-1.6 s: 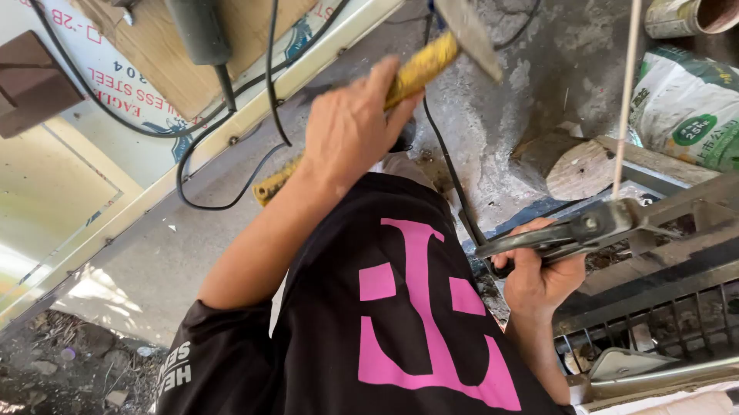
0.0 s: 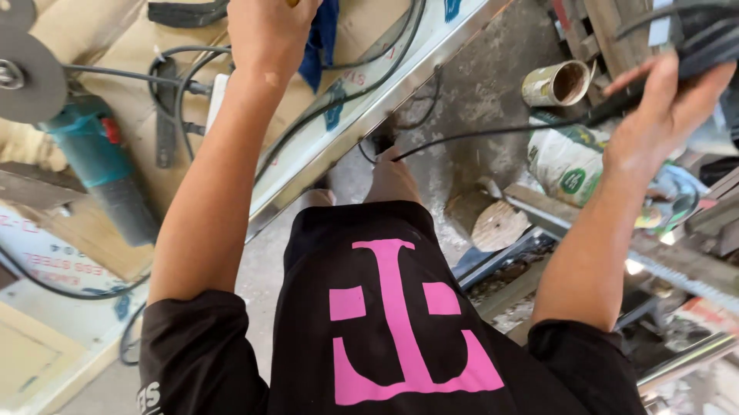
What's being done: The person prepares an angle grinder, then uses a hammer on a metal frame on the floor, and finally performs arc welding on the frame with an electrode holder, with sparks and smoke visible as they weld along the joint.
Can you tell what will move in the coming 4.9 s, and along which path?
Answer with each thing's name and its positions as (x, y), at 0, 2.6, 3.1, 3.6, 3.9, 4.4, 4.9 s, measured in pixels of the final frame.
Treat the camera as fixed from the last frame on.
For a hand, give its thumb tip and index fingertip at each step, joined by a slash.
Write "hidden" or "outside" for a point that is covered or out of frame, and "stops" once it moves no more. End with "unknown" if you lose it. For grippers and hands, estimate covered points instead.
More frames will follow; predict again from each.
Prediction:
yellow-handled hammer: (291, 3) (339, 221) (391, 193) (379, 236) (363, 269) (328, 304) (347, 279)
black welding electrode holder: (679, 65) outside stops
blue cloth: (320, 40) (707, 159) (665, 145) (633, 135) (620, 131) (413, 58) (454, 53)
left hand: outside (357, 249)/(345, 232) (403, 227)/(393, 210) (384, 265)/(366, 250) (373, 293)/(354, 277) (346, 323)/(327, 314) (361, 300)/(340, 289)
right hand: (665, 71)/(706, 44) outside unknown

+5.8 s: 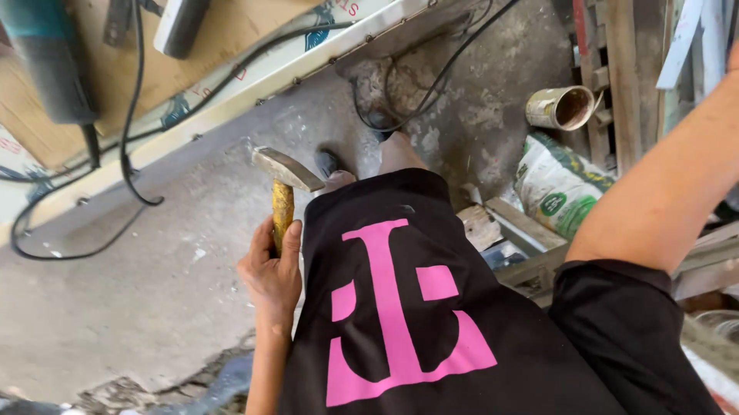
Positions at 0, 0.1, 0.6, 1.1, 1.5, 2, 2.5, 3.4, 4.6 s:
yellow-handled hammer: (283, 210) (293, 209) (317, 73) outside outside outside outside outside hidden
teal angle grinder: (44, 44) (44, 44) (44, 44) (44, 44) (41, 13) (171, 81) (351, 174) (507, 254) (631, 191)
left hand: (296, 223)/(276, 214) (304, 221)/(286, 213) (331, 85)/(333, 71) (137, 68)/(105, 72) (92, 47)/(24, 34) outside (394, 237)/(349, 194) (123, 149)/(144, 157) (506, 178)/(461, 130)

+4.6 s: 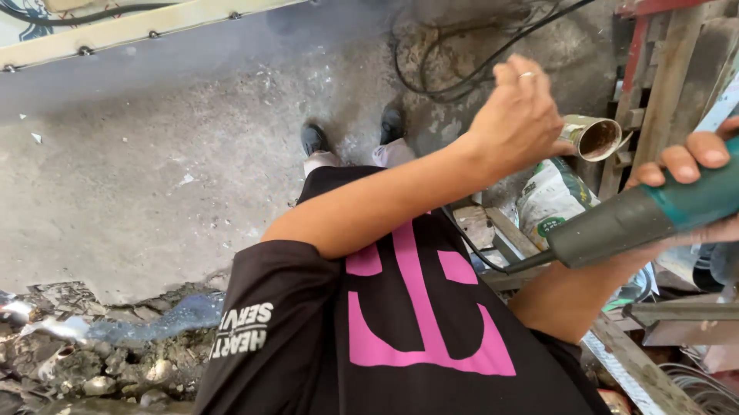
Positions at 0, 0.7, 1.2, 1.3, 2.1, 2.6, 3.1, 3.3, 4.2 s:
teal angle grinder: (687, 194) (652, 145) (675, 145) (676, 147) (493, 86) (452, 85) (425, 86) (407, 87) (444, 82)
left hand: (559, 148)/(529, 81) (493, 30)/(465, 1) outside/(492, 11) outside/(551, 14) (485, 98)/(488, 102) (456, 83)/(462, 88) (429, 82)/(432, 98) (414, 85)/(419, 99) (430, 92)/(436, 94)
right hand: outside/(728, 145) (682, 152)/(656, 116) (714, 151)/(675, 119) (723, 148)/(682, 106) (463, 86)/(530, 37) (429, 89)/(498, 40) (405, 91)/(460, 40) (390, 93)/(439, 41) (425, 89)/(485, 29)

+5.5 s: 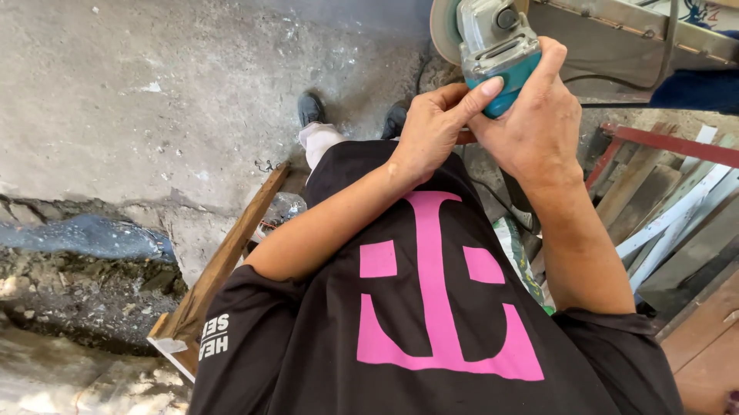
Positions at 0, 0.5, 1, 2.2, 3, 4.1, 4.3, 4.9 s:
teal angle grinder: (502, 88) (504, 80) (502, 76) (495, 82) (482, 81) (438, 54) (454, 58) (523, 74)
left hand: (488, 85)/(497, 101) (489, 86)/(498, 100) (484, 84)/(497, 99) (481, 90)/(493, 100) (466, 90)/(480, 97) (421, 65)/(442, 81) (436, 68)/(456, 79) (506, 82)/(516, 96)
right hand: (474, 96)/(541, 43) (472, 95)/(542, 40) (472, 94)/(541, 35) (466, 97)/(533, 39) (455, 96)/(517, 35) (420, 76)/outside (432, 82)/(490, 1) (492, 86)/(566, 34)

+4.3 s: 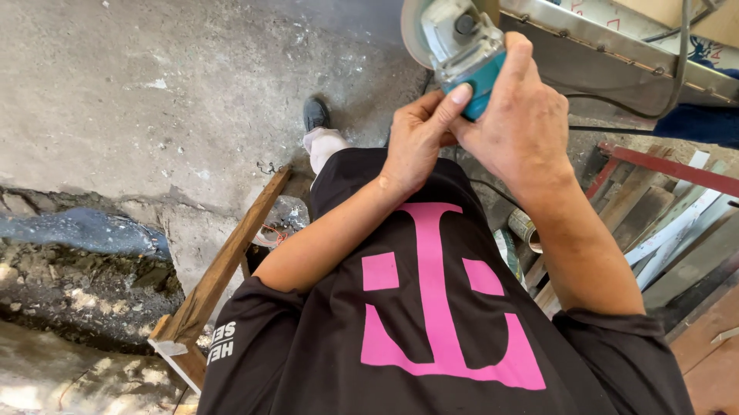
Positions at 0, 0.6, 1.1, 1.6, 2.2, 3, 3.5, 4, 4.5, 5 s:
teal angle grinder: (473, 83) (538, 102) (493, 79) (524, 93) (584, 136) (457, 75) (463, 81) (591, 143) (588, 132) (568, 124)
left hand: (457, 92)/(473, 102) (523, 110)/(529, 121) (475, 84)/(488, 101) (506, 99)/(514, 115) (448, 52)/(440, 7) (431, 85)/(449, 92) (438, 84)/(453, 107) (528, 112)/(525, 63) (561, 135)/(545, 132) (555, 120)/(550, 135)
right hand: (450, 104)/(513, 33) (507, 111)/(582, 69) (464, 96)/(535, 31) (493, 106)/(566, 60) (538, 147)/(623, 117) (423, 88)/(494, 39) (429, 91)/(499, 50) (548, 136)/(636, 120) (549, 123)/(635, 109) (539, 125)/(617, 106)

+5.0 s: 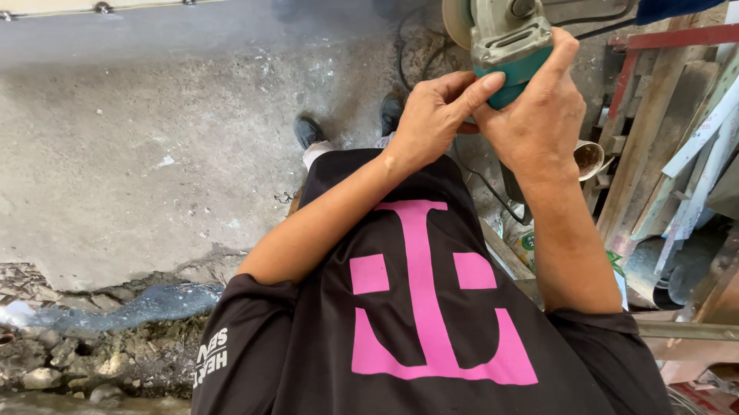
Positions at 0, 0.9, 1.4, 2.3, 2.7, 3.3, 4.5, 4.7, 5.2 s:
teal angle grinder: (512, 74) (462, 76) (528, 80) (566, 85) (526, 82) (524, 84) (616, 96) (626, 106) (585, 99)
left hand: (492, 79)/(502, 90) (443, 89)/(454, 99) (512, 80)/(502, 102) (562, 85)/(539, 103) (517, 90)/(503, 103) (518, 97)/(496, 111) outside (465, 16)/outside (473, 75)/(462, 57)
right hand: (485, 85)/(554, 37) (432, 86)/(499, 35) (490, 84)/(562, 42) (526, 86)/(609, 51) (488, 90)/(564, 41) (492, 95)/(560, 46) (568, 109)/(663, 70) (578, 119)/(669, 85) (537, 106)/(627, 65)

